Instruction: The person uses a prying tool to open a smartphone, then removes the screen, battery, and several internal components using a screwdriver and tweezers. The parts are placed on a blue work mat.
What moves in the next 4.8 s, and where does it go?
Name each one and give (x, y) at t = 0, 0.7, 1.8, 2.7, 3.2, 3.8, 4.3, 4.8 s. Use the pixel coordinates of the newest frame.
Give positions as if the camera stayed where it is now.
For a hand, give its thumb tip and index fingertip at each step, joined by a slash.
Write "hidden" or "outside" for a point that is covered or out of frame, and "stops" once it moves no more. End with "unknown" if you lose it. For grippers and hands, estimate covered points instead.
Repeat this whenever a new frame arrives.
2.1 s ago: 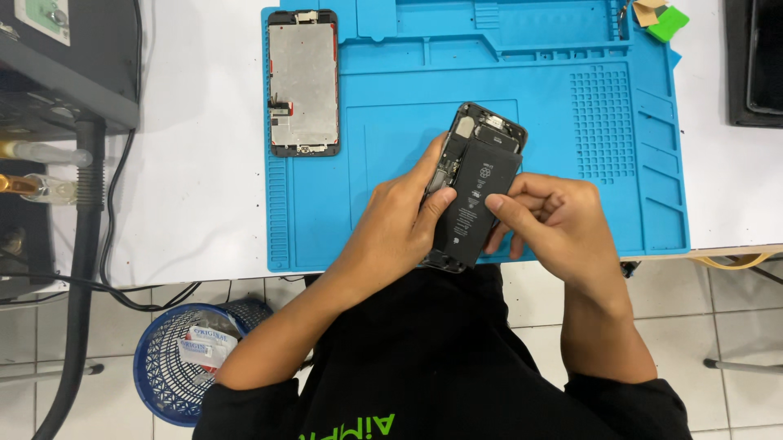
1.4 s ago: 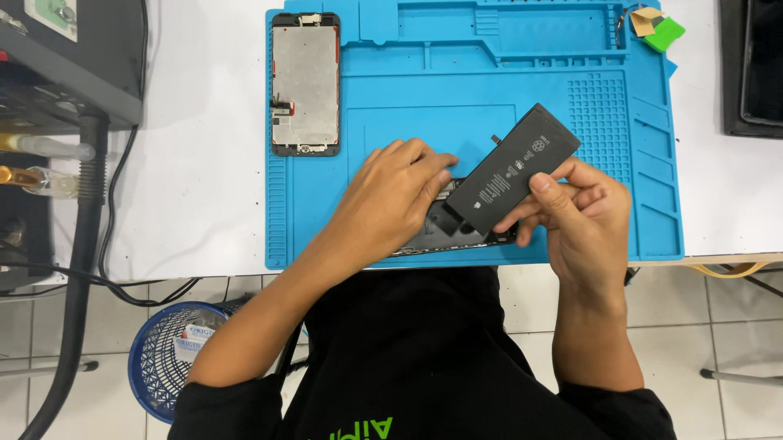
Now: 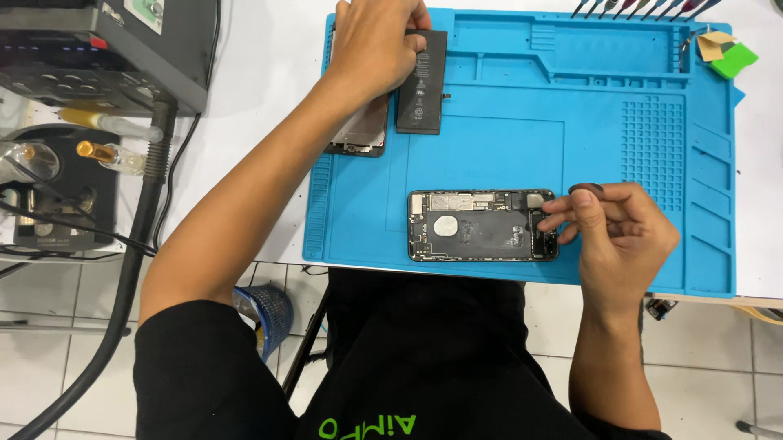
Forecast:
open smartphone chassis: (482, 225) (482, 225) (483, 220) (489, 217) (440, 219) (411, 222) (471, 210) (486, 210)
gray prying pick: (586, 192) (582, 190) (605, 179) (639, 209) (635, 170) (692, 199) stops
left hand: (419, 41)/(421, 34) (411, 134)/(438, 67) (450, 259)/(445, 179) (460, 250)/(456, 174) (412, 252)/(398, 186) (383, 258)/(364, 205) (421, 195)/(397, 128) (443, 202)/(435, 140)
right hand: (581, 186)/(578, 202) (578, 185)/(575, 200) (599, 176)/(601, 174) (645, 207)/(641, 191) (632, 166)/(643, 160) (494, 188)/(487, 158) (515, 249)/(509, 204) (518, 236)/(526, 189)

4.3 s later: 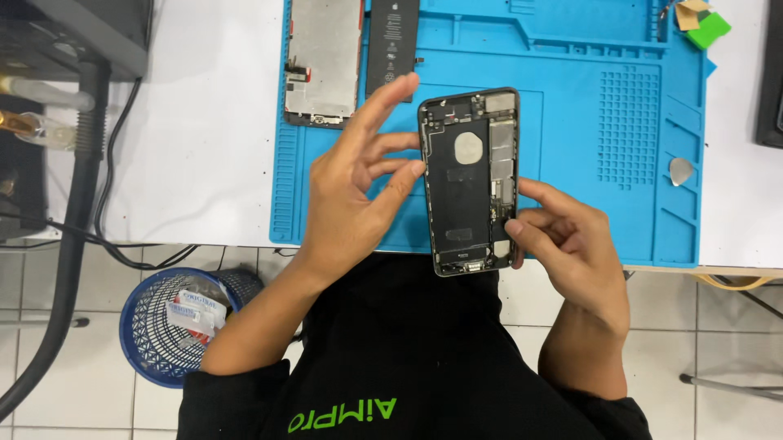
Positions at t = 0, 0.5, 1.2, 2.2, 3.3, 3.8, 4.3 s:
open smartphone chassis: (470, 182) (484, 183) (482, 197) stops
left hand: (421, 164)/(398, 85) (441, 173)/(436, 103) (455, 185)/(462, 119) (449, 168)/(446, 136) (456, 178)/(440, 183) stops
right hand: (513, 224)/(509, 177) (517, 211)/(527, 161) (514, 204)/(520, 181) (560, 175)/(562, 173) outside unknown

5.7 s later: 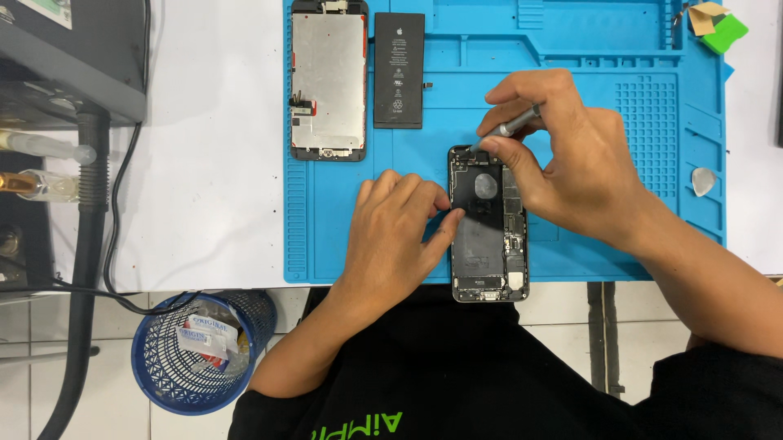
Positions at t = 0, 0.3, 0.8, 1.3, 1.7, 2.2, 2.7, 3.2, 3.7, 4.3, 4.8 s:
silver precision screwdriver: (511, 126) (494, 135) (487, 114) (492, 134) (492, 138) (491, 130) (497, 136) (497, 141) (485, 146) (492, 135) (485, 136)
right hand: (491, 136)/(500, 99) (460, 164)/(492, 126) (480, 129)/(482, 143) (503, 138)/(494, 154) (504, 141)/(486, 145) (490, 140)/(500, 136) (486, 169)/(490, 130) (514, 146)/(502, 152) (522, 141)/(502, 150) (504, 131)/(496, 150) (506, 131)/(499, 144)

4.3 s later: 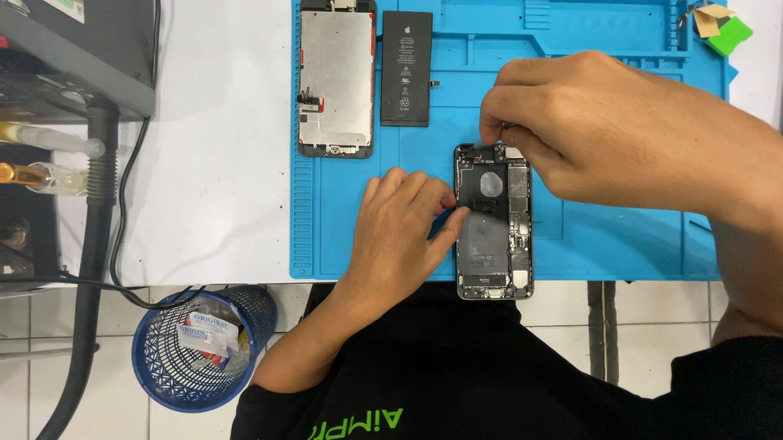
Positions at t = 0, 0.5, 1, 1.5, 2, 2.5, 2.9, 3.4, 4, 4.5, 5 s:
silver precision screwdriver: (500, 132) (493, 133) (497, 119) (500, 132) (492, 138) (496, 139) (522, 109) (532, 102) (524, 122) (545, 92) (511, 149)
right hand: (512, 128)/(503, 147) (514, 128)/(506, 141) (470, 144)/(502, 137) (515, 139)/(495, 146) (503, 137)/(510, 140) (519, 133)/(512, 143) (541, 107)/(529, 100) (563, 111)/(549, 95) (570, 141)/(470, 89) (576, 105)/(555, 56) (536, 156)/(522, 148)

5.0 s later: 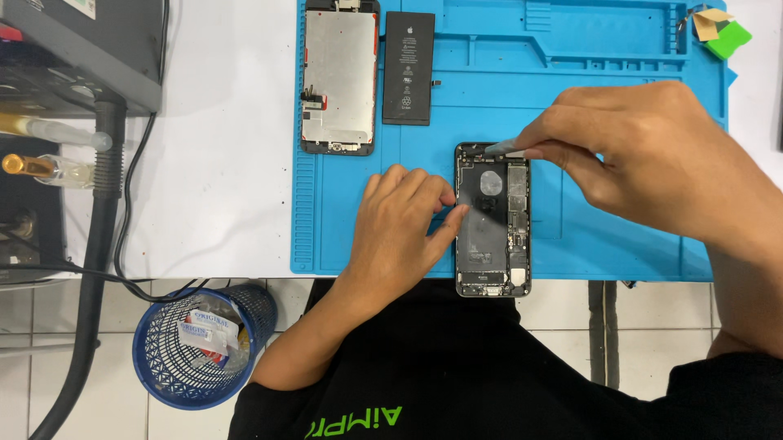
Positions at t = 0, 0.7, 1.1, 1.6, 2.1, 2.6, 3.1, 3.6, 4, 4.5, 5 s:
silver precision screwdriver: (509, 147) (535, 112) (507, 94) (512, 102) (507, 105) (505, 111) (547, 115) (506, 138) (501, 136) (492, 134) (489, 131)
small black phone component: (473, 154) (478, 125) (471, 90) stops
left hand: (463, 206)/(444, 208) (463, 207)/(444, 209) (463, 205)/(445, 209) (446, 184)/(426, 175) (433, 100)/(443, 92) (431, 115)/(457, 91) (431, 133)/(450, 98) (460, 216)/(461, 174) stops
right hand: (533, 153)/(520, 146) (557, 112)/(551, 108) (526, 100)/(518, 92) (531, 105)/(523, 100) (529, 113)/(519, 107) (527, 123)/(516, 117) (564, 115)/(573, 118) (517, 134)/(531, 140) (516, 134)/(527, 137) (498, 136)/(515, 137) (498, 128)/(514, 125)

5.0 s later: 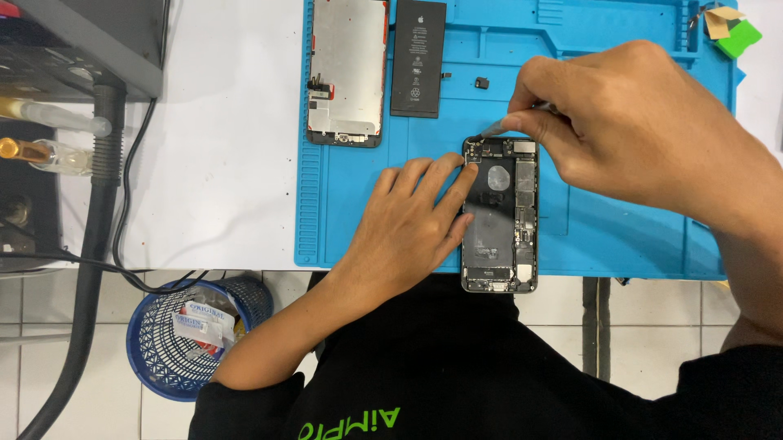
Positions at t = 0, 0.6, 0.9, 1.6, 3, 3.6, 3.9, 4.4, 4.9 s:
silver precision screwdriver: (504, 125) (494, 113) (496, 118) (506, 117) (534, 82) (547, 99) (553, 99) (565, 94) (573, 88)
left hand: (472, 214)/(472, 166) (471, 213)/(473, 165) (471, 213)/(474, 165) (471, 212)/(474, 166) (470, 212)/(475, 166) (442, 150)/(464, 96) (447, 132)/(472, 92) stops
right hand: (513, 122)/(529, 119) (488, 107)/(504, 114) (486, 112)/(505, 102) (518, 110)/(504, 106) (554, 75)/(539, 66) (566, 101)/(550, 95) (571, 103)/(553, 97) (585, 98)/(573, 90) (593, 91)/(582, 85)

